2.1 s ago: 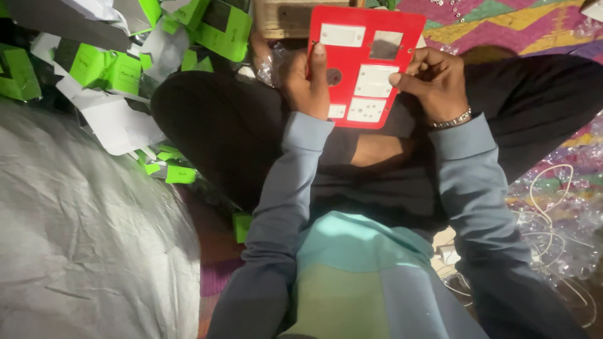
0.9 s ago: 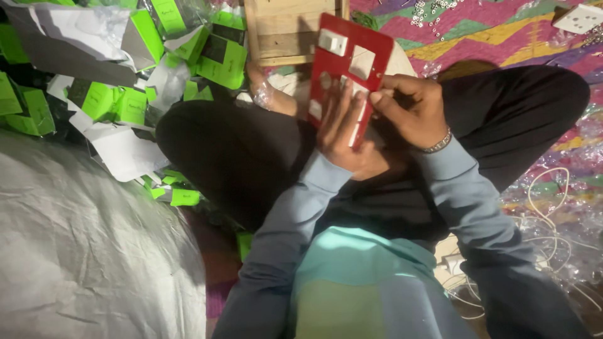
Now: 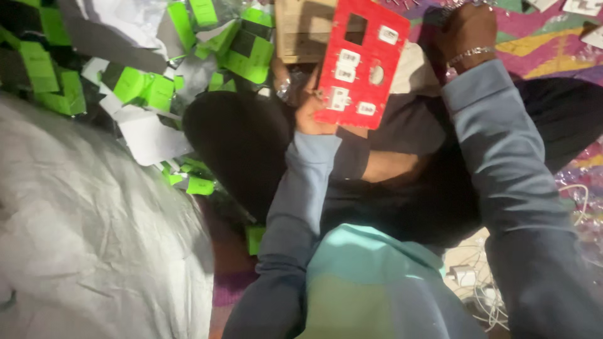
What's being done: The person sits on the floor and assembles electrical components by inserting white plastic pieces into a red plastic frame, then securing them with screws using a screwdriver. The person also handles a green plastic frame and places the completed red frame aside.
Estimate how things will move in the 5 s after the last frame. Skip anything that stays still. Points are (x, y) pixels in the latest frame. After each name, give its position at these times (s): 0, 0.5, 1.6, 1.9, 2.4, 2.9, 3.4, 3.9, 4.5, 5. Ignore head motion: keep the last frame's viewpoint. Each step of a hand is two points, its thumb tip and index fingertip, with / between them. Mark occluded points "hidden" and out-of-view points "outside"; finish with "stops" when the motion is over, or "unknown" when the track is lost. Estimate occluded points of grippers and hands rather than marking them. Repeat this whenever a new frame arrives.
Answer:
red plastic switchboard plate: (363, 62) (384, 86) (380, 87) (380, 86) (384, 85) stops
left hand: (320, 101)/(327, 58) (342, 113)/(357, 74) (345, 109)/(362, 74) (344, 109)/(361, 76) (346, 111)/(362, 75) (348, 113)/(362, 75) (350, 114)/(365, 77) (351, 116)/(368, 74) stops
right hand: (442, 31)/(448, 30) outside/(478, 6) (371, 78)/(375, 69) (369, 75)/(371, 66) (374, 65)/(383, 66) (384, 61)/(386, 37) (390, 58)/(387, 41) (389, 58)/(387, 40) (377, 75)/(384, 44) (380, 69)/(384, 47)

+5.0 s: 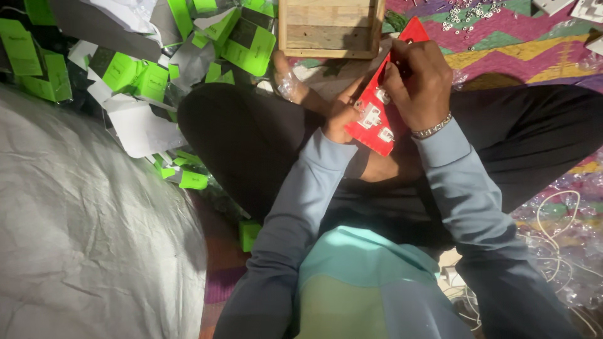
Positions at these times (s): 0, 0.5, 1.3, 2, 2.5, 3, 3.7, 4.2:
red plastic switchboard plate: (394, 86) (394, 85) (431, 133) (378, 103) (377, 110) (389, 126) (386, 128) (383, 124)
white five-pin socket: hidden hidden hidden hidden (478, 30) (443, 116) (416, 146) (411, 138)
left hand: (355, 116)/(376, 72) (355, 114)/(376, 70) (421, 181)/(425, 88) (388, 143)/(407, 80) (385, 154)/(413, 98) (420, 158)/(415, 108) (391, 112)/(385, 78) (379, 97)/(371, 102)
right hand: (389, 68)/(395, 45) (387, 73)/(394, 53) (453, 147)/(455, 141) unknown

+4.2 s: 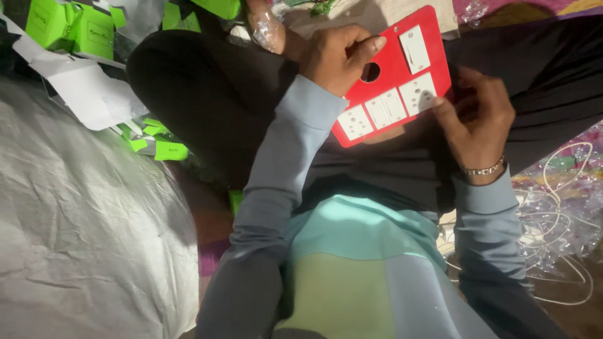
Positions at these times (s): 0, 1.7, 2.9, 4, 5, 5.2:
red plastic switchboard plate: (384, 77) (387, 58) (390, 61) (382, 58) stops
white five-pin socket: (418, 94) (429, 60) (425, 63) (418, 58) stops
left hand: (381, 42)/(371, 49) (434, 107)/(405, 48) (415, 57)/outside (398, 62)/outside (396, 60)/outside (405, 53)/outside
right hand: (437, 100)/(460, 77) outside (458, 55)/(462, 56) (427, 60)/(433, 55) (407, 49)/(416, 44) (408, 48)/(427, 27)

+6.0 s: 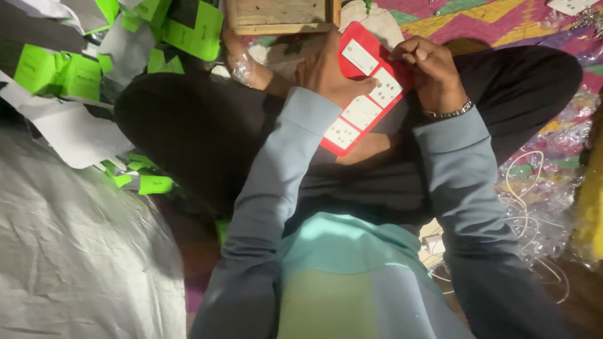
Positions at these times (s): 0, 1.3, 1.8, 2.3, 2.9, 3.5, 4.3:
red plastic switchboard plate: (354, 89) (337, 86) (326, 84) (325, 73) (326, 74) stops
white five-pin socket: (383, 88) (342, 47) (320, 43) (320, 33) (327, 34) (337, 38) (336, 37)
left hand: (371, 85)/(336, 27) (338, 63)/(369, 55) (328, 66)/(364, 52) (324, 65)/(356, 61) (325, 74)/(347, 70) (333, 76)/(350, 60) (334, 76)/(355, 87)
right hand: (421, 54)/(395, 56) outside outside (383, 26)/(390, 20) (347, 41)/(356, 36) (348, 50)/(362, 34) (350, 48)/(363, 33)

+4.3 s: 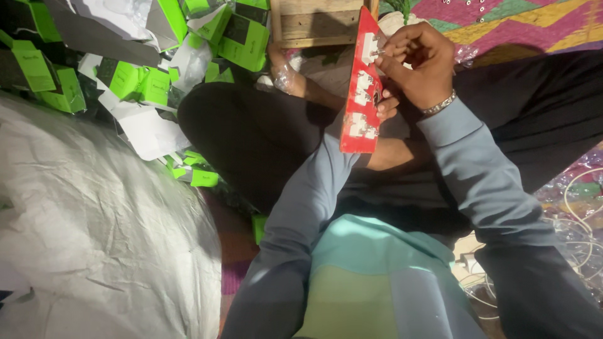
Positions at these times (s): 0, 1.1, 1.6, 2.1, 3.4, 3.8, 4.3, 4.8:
white five-pin socket: (369, 48) (360, 49) (356, 50) (370, 51) (378, 56) (379, 56) (375, 54) (374, 54)
left hand: (366, 85)/(386, 95) (362, 85)/(378, 90) (354, 93)/(373, 88) (372, 97)/(381, 91) (376, 86)/(383, 96) (368, 89)/(382, 96) (379, 85)/(385, 97) (373, 87)/(381, 94)
right hand: (380, 58)/(392, 45) (370, 68)/(372, 59) (366, 75)/(371, 60) (378, 63)/(381, 54) (388, 71)/(391, 59) (385, 72)/(389, 63) (382, 76)/(390, 60) (382, 80)/(386, 69)

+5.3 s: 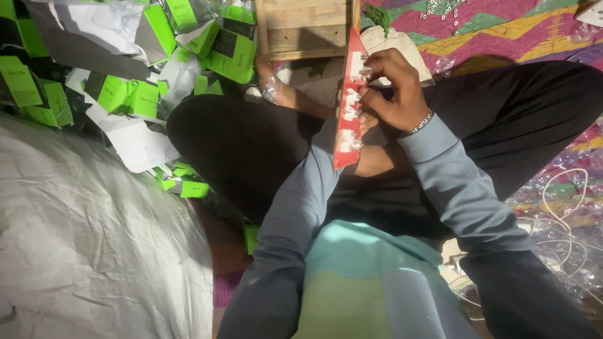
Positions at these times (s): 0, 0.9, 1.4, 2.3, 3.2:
left hand: (354, 97)/(363, 93) (356, 105)/(366, 90) (362, 114)/(364, 91) (357, 106)/(363, 99) (354, 105)/(361, 107)
right hand: (365, 92)/(365, 81) (363, 90)/(367, 77) (363, 90)/(365, 68) stops

